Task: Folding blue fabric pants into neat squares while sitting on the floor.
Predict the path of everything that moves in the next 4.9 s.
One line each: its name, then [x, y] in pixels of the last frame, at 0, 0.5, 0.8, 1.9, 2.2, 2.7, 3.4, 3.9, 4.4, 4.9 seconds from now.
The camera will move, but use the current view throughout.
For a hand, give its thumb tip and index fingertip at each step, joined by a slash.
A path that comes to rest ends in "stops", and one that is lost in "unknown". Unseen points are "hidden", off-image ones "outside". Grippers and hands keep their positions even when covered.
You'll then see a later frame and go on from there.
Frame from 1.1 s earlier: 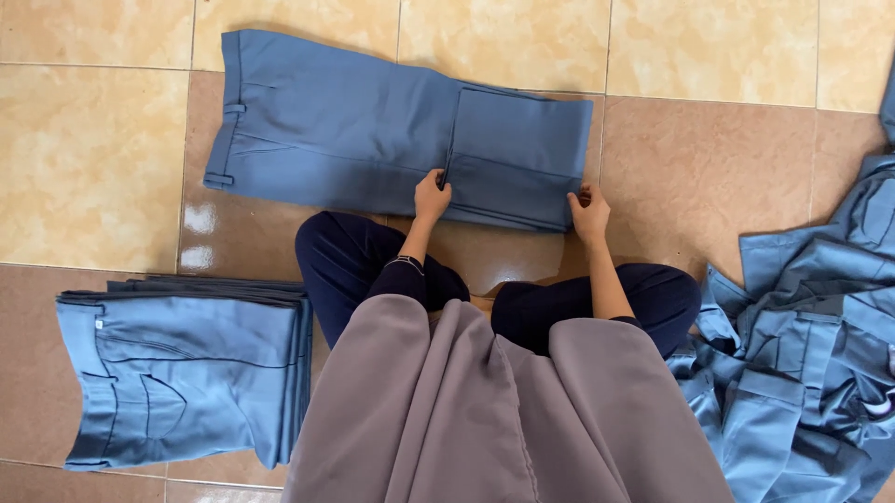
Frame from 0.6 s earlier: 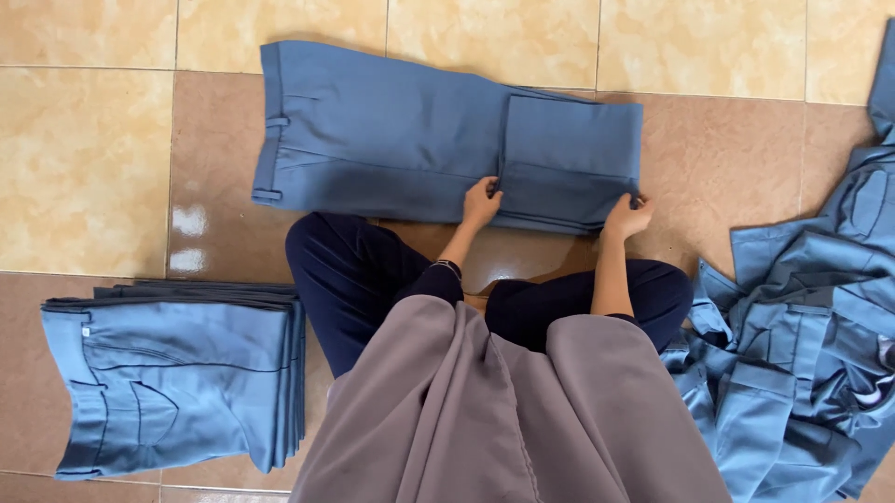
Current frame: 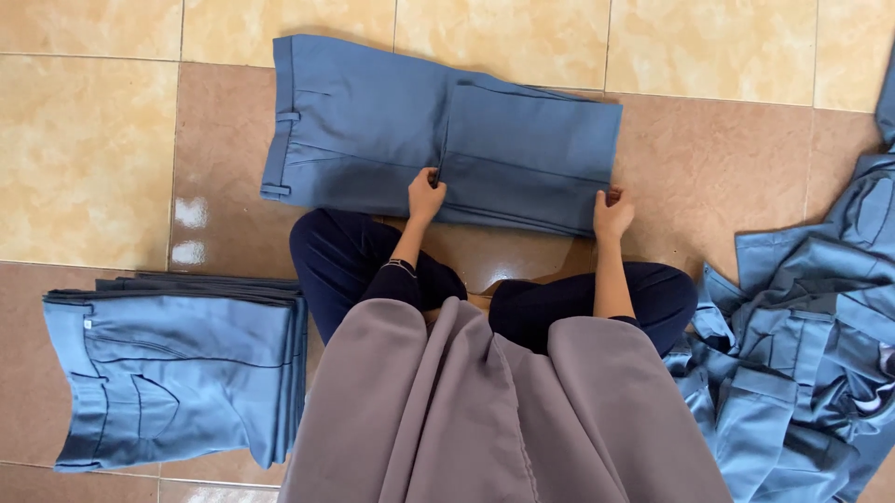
blue fabric pants: [436, 140] [437, 137] [477, 144] [450, 143] [445, 144] [442, 143] [494, 148] [484, 145] [485, 146] [476, 148]
left hand: [442, 183]/[438, 170] [443, 189]/[449, 159] [481, 199]/[486, 168] [537, 183]/[533, 176] [501, 177]/[499, 168] [470, 177]/[464, 171] [498, 170]/[493, 164] [443, 168]/[439, 161] [445, 170]/[442, 162] [408, 167]/[405, 160]
right hand: [600, 190]/[613, 188] [601, 186]/[609, 183] [652, 182]/[659, 177] [540, 198]/[555, 193] [562, 188]/[579, 185] [548, 193]/[561, 187] [608, 180]/[604, 186] [565, 185]/[582, 181] [568, 184]/[584, 180] [556, 181]/[568, 178]

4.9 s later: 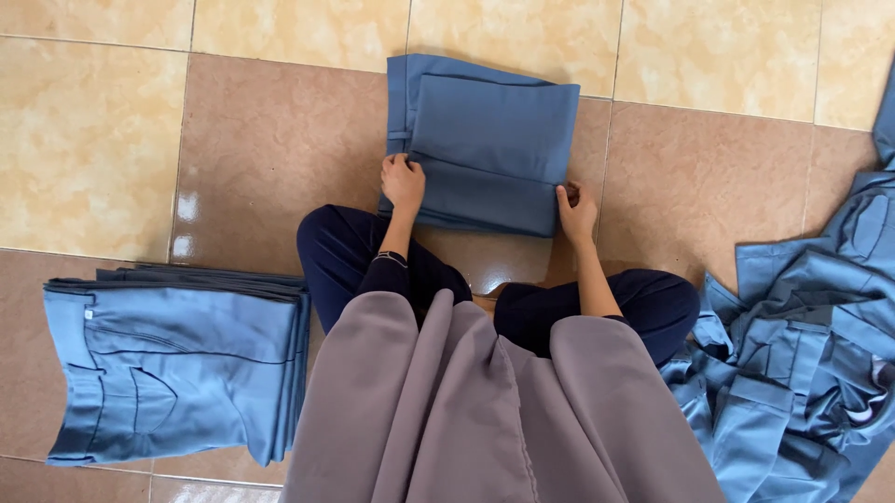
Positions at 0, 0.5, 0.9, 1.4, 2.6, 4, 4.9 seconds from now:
blue fabric pants: [480, 148] [472, 145] [474, 155] [511, 142] [521, 145] [521, 145] [530, 157]
left hand: [410, 164]/[407, 157] [389, 162]/[385, 155] [395, 165]/[383, 160] [436, 153]/[420, 152] [452, 176]/[436, 132] [484, 156]/[464, 129] [477, 147]/[467, 159]
right hand: [558, 184]/[569, 182] [543, 176]/[556, 174] [534, 174]/[548, 171] [564, 147]/[583, 128] [516, 182]/[530, 155] [561, 169]/[592, 150] [579, 165]/[589, 165]

